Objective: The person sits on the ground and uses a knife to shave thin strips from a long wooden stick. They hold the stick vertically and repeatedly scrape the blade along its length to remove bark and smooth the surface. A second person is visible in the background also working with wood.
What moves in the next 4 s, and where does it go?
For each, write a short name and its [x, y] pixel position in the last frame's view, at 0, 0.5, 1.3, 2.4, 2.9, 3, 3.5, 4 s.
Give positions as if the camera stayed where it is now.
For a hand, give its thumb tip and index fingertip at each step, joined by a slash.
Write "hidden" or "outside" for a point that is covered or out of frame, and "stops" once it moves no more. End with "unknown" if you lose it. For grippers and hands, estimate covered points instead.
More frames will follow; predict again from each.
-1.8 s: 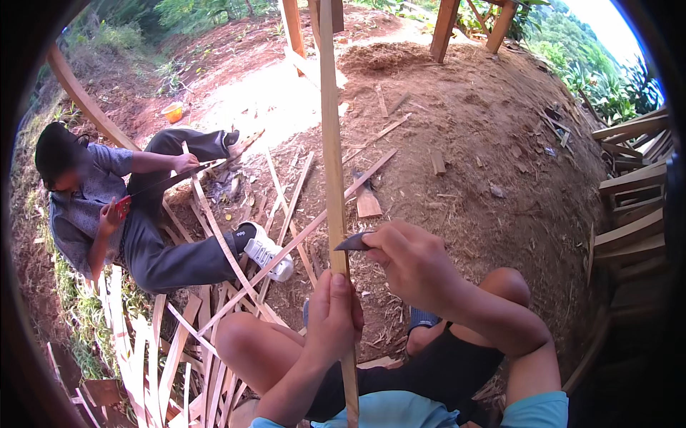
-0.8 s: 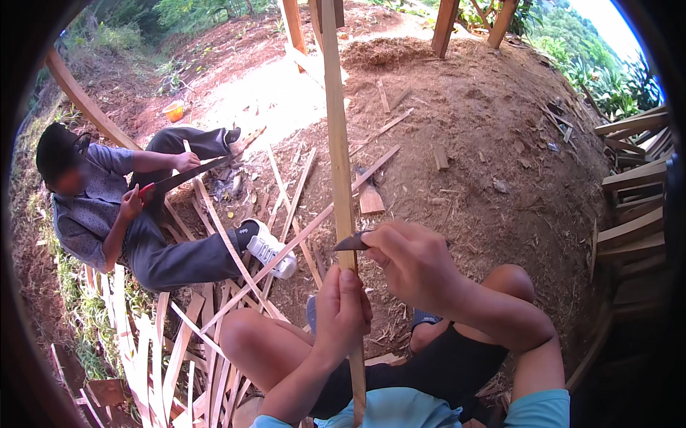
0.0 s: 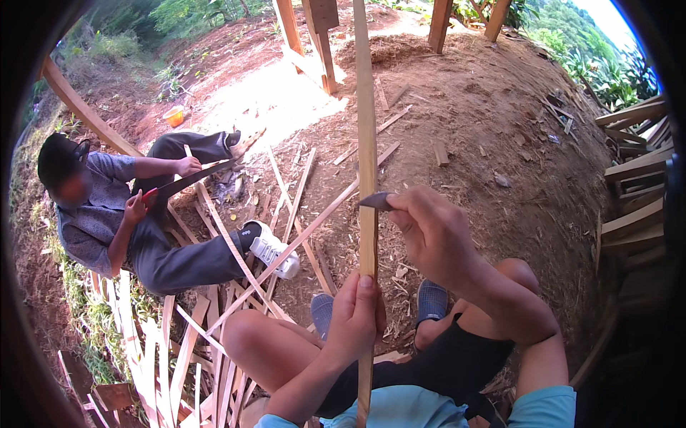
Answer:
long thin wooden stick: [368, 187] [362, 200] [381, 207] [373, 204] [381, 185] [379, 183] [400, 203] [398, 202]
curved knife with wooden handle: [385, 201] [379, 217] [403, 198] [395, 236] [400, 200] [397, 199] [428, 163] [433, 162]
left hand: [362, 273]/[375, 294] [359, 274]/[370, 293] [372, 287]/[384, 306] [367, 281]/[379, 301] [373, 283]/[381, 305] [371, 283]/[381, 306] [384, 297]/[392, 315] [380, 298]/[390, 318]
right hand: [395, 215]/[398, 206] [387, 227]/[390, 219] [412, 210]/[419, 200] [405, 245]/[410, 236] [408, 209]/[412, 199] [405, 209]/[409, 199] [428, 176]/[432, 167] [436, 177]/[441, 171]

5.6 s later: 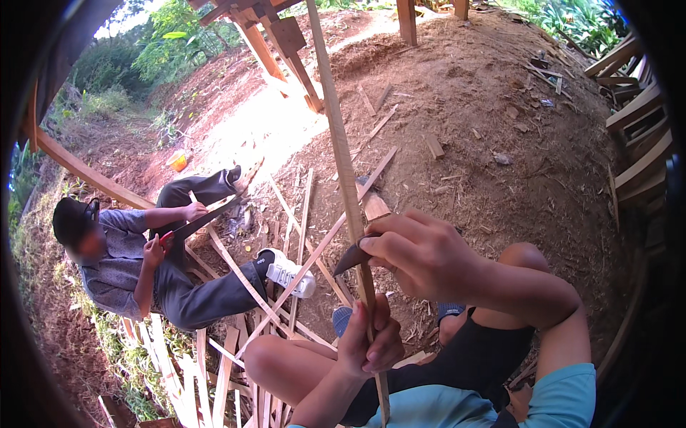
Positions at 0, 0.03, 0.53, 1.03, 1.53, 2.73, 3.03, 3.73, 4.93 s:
long thin wooden stick: [353, 214] [354, 213] [373, 172] [353, 166] [349, 169] [354, 204] [366, 191] [324, 203] [324, 216]
curved knife with wooden handle: [359, 253] [360, 251] [375, 256] [359, 244] [359, 262] [373, 252] [379, 200] [357, 242] [351, 250]
left hand: [352, 302]/[376, 323] [352, 301]/[377, 322] [364, 292]/[388, 311] [357, 287]/[383, 307] [354, 292]/[376, 308] [345, 306]/[371, 326] [354, 314]/[381, 330] [334, 286]/[352, 297] [340, 292]/[354, 294]
right hand: [379, 264]/[375, 248] [380, 262]/[375, 246] [385, 262]/[380, 248] [376, 252]/[365, 236] [367, 261]/[363, 249] [381, 259]/[380, 247] [383, 215]/[383, 203] [366, 246]/[369, 232] [370, 253]/[369, 244]

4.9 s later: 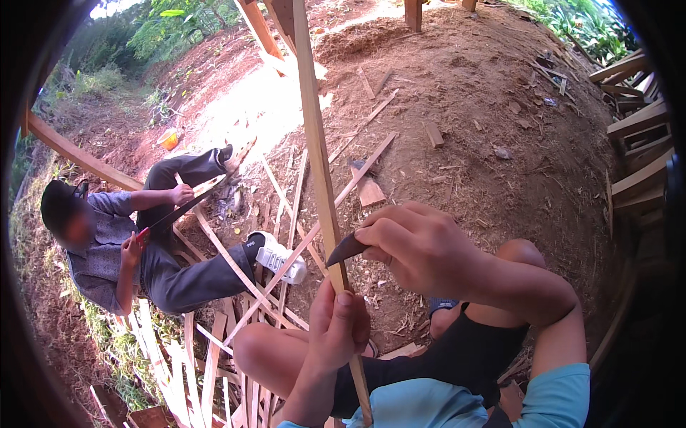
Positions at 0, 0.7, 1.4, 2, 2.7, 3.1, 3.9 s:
long thin wooden stick: [325, 203] [331, 198] [365, 181] [352, 117] [392, 104] [326, 145] [336, 170]
curved knife with wooden handle: [355, 244] [356, 236] [380, 152] [383, 203] [371, 221] [366, 229] [350, 237]
left hand: [341, 289]/[355, 291] [347, 291]/[363, 297] [371, 281]/[381, 293] [378, 274]/[395, 272] [378, 309]/[393, 305] [351, 273]/[367, 275] [352, 267]/[367, 272]
right hand: [376, 248]/[375, 238] [375, 243]/[378, 235] [392, 162]/[398, 155] [396, 207]/[396, 197] [437, 131]/[438, 117] [371, 236]/[373, 220] [360, 241]/[357, 229]

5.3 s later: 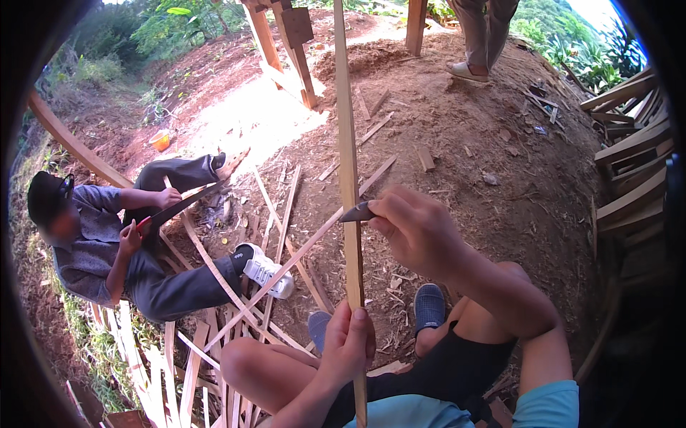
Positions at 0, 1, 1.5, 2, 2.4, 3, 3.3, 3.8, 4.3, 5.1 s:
long thin wooden stick: [352, 227] [370, 209] [357, 210] [353, 204] [338, 199] [341, 150] [340, 140] [336, 160] [351, 156] [317, 226]
curved knife with wooden handle: [367, 211] [390, 222] [376, 251] [374, 253] [367, 205] [362, 257] [360, 276] [359, 249] [369, 216] [367, 221]
left hand: [359, 305]/[366, 317] [362, 294]/[374, 314] [360, 291]/[369, 308] [359, 289]/[367, 304] [344, 288]/[361, 304] [356, 284]/[370, 284] [362, 285]/[369, 269] [362, 288]/[369, 269] [375, 294]/[383, 284] [331, 304]/[344, 313]
right hand: [375, 226]/[385, 221] [400, 230]/[407, 222] [390, 258]/[393, 248] [388, 252]/[394, 244] [377, 218]/[386, 208] [371, 265]/[373, 253] [372, 282]/[370, 271] [372, 257]/[368, 246] [379, 221]/[379, 212] [369, 212]/[365, 216]

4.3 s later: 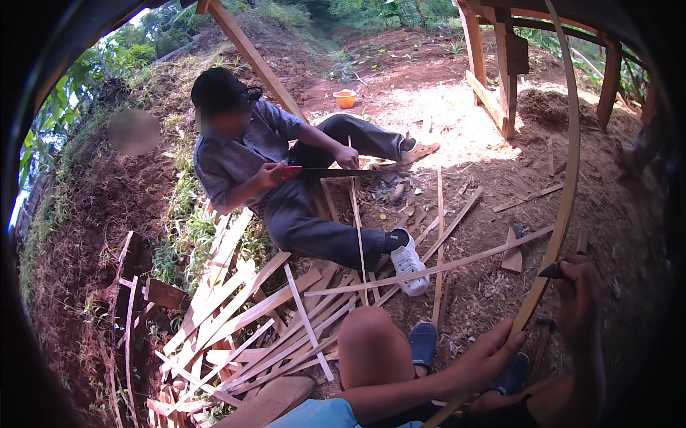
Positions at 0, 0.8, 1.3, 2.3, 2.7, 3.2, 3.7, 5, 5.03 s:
long thin wooden stick: [564, 214] [518, 257] [530, 269] [542, 263] [548, 273] [545, 265] [548, 274] [540, 279] [544, 280]
curved knife with wooden handle: [557, 271] [548, 273] [554, 272] [558, 287] [572, 275] [557, 288] [566, 276] [615, 285] [625, 281]
left hand: [521, 336]/[526, 330] [493, 326]/[491, 338] [497, 338]/[492, 350] [506, 347]/[502, 357] [513, 349]/[506, 360] [510, 346]/[504, 356] [510, 352]/[504, 358] [511, 345]/[515, 343] [513, 347]/[517, 344]
right hand: [560, 279]/[567, 271] [554, 267]/[547, 269] [553, 270]/[557, 267] [561, 284]/[567, 283] [572, 272]/[576, 270] [564, 279]/[566, 280] [559, 281]/[562, 282] [646, 256]/[640, 251] [653, 257]/[647, 251]

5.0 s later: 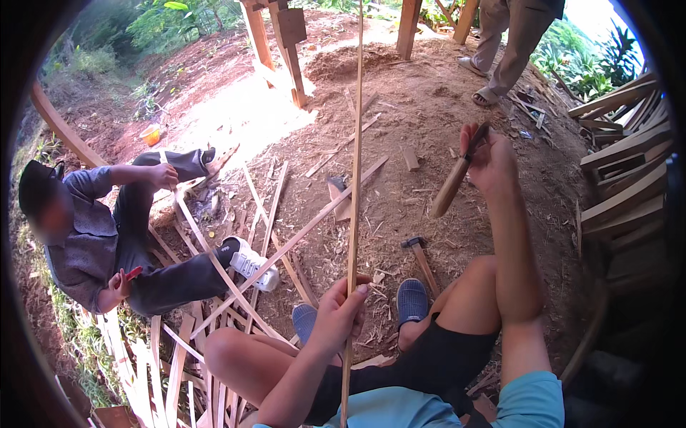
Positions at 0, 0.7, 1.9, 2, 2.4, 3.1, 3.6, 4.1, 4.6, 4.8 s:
long thin wooden stick: [355, 214] [339, 195] [307, 211] [309, 212] [323, 214] [325, 213] [339, 200] [321, 206] [312, 211] [312, 214]
curved knife with wooden handle: [461, 168] [406, 179] [333, 254] [335, 257] [346, 242] [353, 267] [353, 239] [335, 275] stops
left hand: [364, 287]/[370, 282] [324, 238]/[354, 248] [311, 269]/[327, 281] [315, 272]/[329, 283] [328, 275]/[336, 286] [319, 289]/[344, 299] [330, 280]/[348, 261] [317, 285]/[329, 266] [318, 298]/[320, 260] [322, 300]/[319, 264]
right hand: [485, 132]/[473, 131] [406, 184]/[396, 170] [329, 250]/[328, 259] [332, 250]/[331, 261] [341, 233]/[340, 249] [354, 251]/[347, 262] [352, 229]/[333, 222] [336, 268]/[341, 283] stops

